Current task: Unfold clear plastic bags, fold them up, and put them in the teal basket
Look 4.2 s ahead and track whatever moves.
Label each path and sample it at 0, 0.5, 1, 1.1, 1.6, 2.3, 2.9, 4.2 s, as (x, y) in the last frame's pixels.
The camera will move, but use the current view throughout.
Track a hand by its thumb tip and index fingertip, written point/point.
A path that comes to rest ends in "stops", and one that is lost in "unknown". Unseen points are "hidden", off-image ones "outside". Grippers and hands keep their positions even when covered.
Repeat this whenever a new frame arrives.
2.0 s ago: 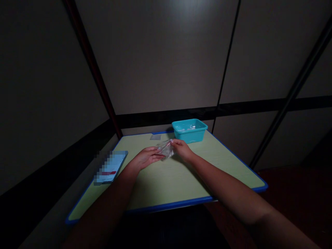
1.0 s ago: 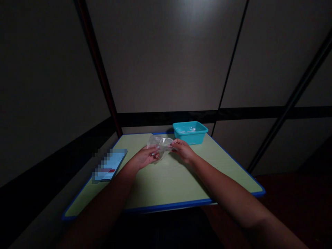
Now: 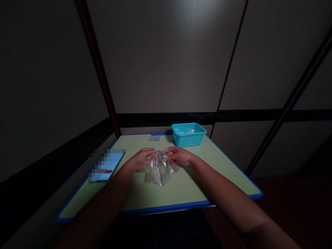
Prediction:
clear plastic glove-shaped bag: (160, 167) (166, 153) (157, 161) (154, 160) (158, 168) (158, 170) (158, 169) (157, 163)
right hand: (165, 158)/(163, 155) (171, 142)/(176, 143) (170, 156)/(166, 149) (169, 156)/(166, 146) (169, 148)/(167, 144) (167, 162)/(168, 160) (169, 161)/(168, 162) (164, 168)/(162, 154)

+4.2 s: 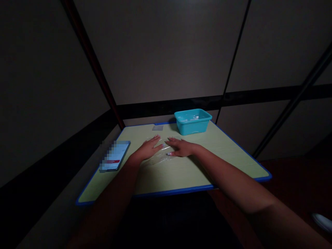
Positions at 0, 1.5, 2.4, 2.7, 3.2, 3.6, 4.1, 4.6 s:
clear plastic glove-shaped bag: (162, 151) (163, 143) (158, 147) (159, 145) (165, 142) (160, 143) (165, 143) (164, 143)
left hand: (164, 146)/(162, 138) (167, 152)/(168, 144) (168, 148)/(170, 143) (166, 147)/(169, 146) (161, 143)/(165, 139) (155, 136)/(157, 135) (163, 143)/(160, 144) (160, 136)/(161, 140)
right hand: (169, 155)/(166, 142) (177, 135)/(178, 138) (173, 154)/(174, 147) (172, 146)/(173, 146) (175, 133)/(173, 133) (173, 134)/(170, 134) (173, 131)/(172, 134) (169, 139)/(172, 140)

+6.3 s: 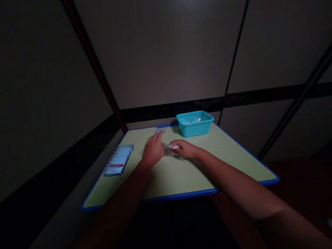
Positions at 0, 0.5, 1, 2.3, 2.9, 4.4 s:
clear plastic glove-shaped bag: (167, 150) (167, 147) (162, 149) (170, 158) (168, 154) (167, 158)
left hand: (160, 145)/(164, 131) (164, 145)/(165, 140) (154, 141)/(158, 142) (167, 166)/(169, 170) (169, 161)/(164, 145) (160, 149)/(155, 142)
right hand: (169, 147)/(174, 152) (168, 145)/(174, 153) (166, 162)/(172, 157) (180, 142)/(178, 143) (167, 159)/(165, 143) (177, 169)/(171, 147)

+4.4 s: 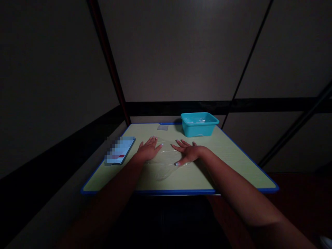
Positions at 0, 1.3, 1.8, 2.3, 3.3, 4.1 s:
left hand: (162, 145)/(158, 138) (171, 151)/(173, 143) (166, 153)/(168, 145) (162, 151)/(159, 142) (164, 147)/(161, 139) (165, 156)/(162, 141)
right hand: (176, 166)/(172, 145) (165, 161)/(165, 144) unknown

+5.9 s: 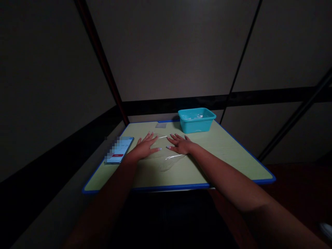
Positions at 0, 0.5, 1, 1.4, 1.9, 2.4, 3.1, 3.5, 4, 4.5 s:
left hand: (160, 149)/(158, 137) (157, 150)/(157, 139) (157, 155)/(150, 153) (157, 150)/(152, 150) (156, 143)/(153, 146) (155, 148)/(153, 147) (162, 153)/(164, 141) (162, 151)/(161, 138) (160, 154)/(156, 137) (171, 165)/(170, 142)

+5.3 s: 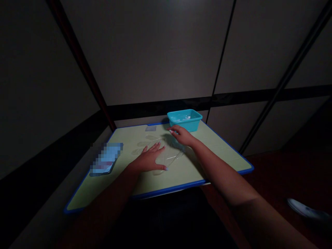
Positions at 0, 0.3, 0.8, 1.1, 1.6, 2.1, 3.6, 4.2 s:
left hand: (165, 167)/(164, 147) (165, 157)/(167, 144) (172, 168)/(176, 154) (172, 169)/(176, 154) (162, 150)/(161, 138) (156, 146)/(153, 139) (153, 148)/(152, 141) (151, 143)/(153, 139)
right hand: (169, 132)/(166, 131) (190, 130)/(188, 131) (189, 134)/(185, 135) (184, 135)/(182, 136) (185, 140)/(183, 145) (161, 145)/(158, 137) (166, 154)/(163, 141) (174, 184)/(157, 178)

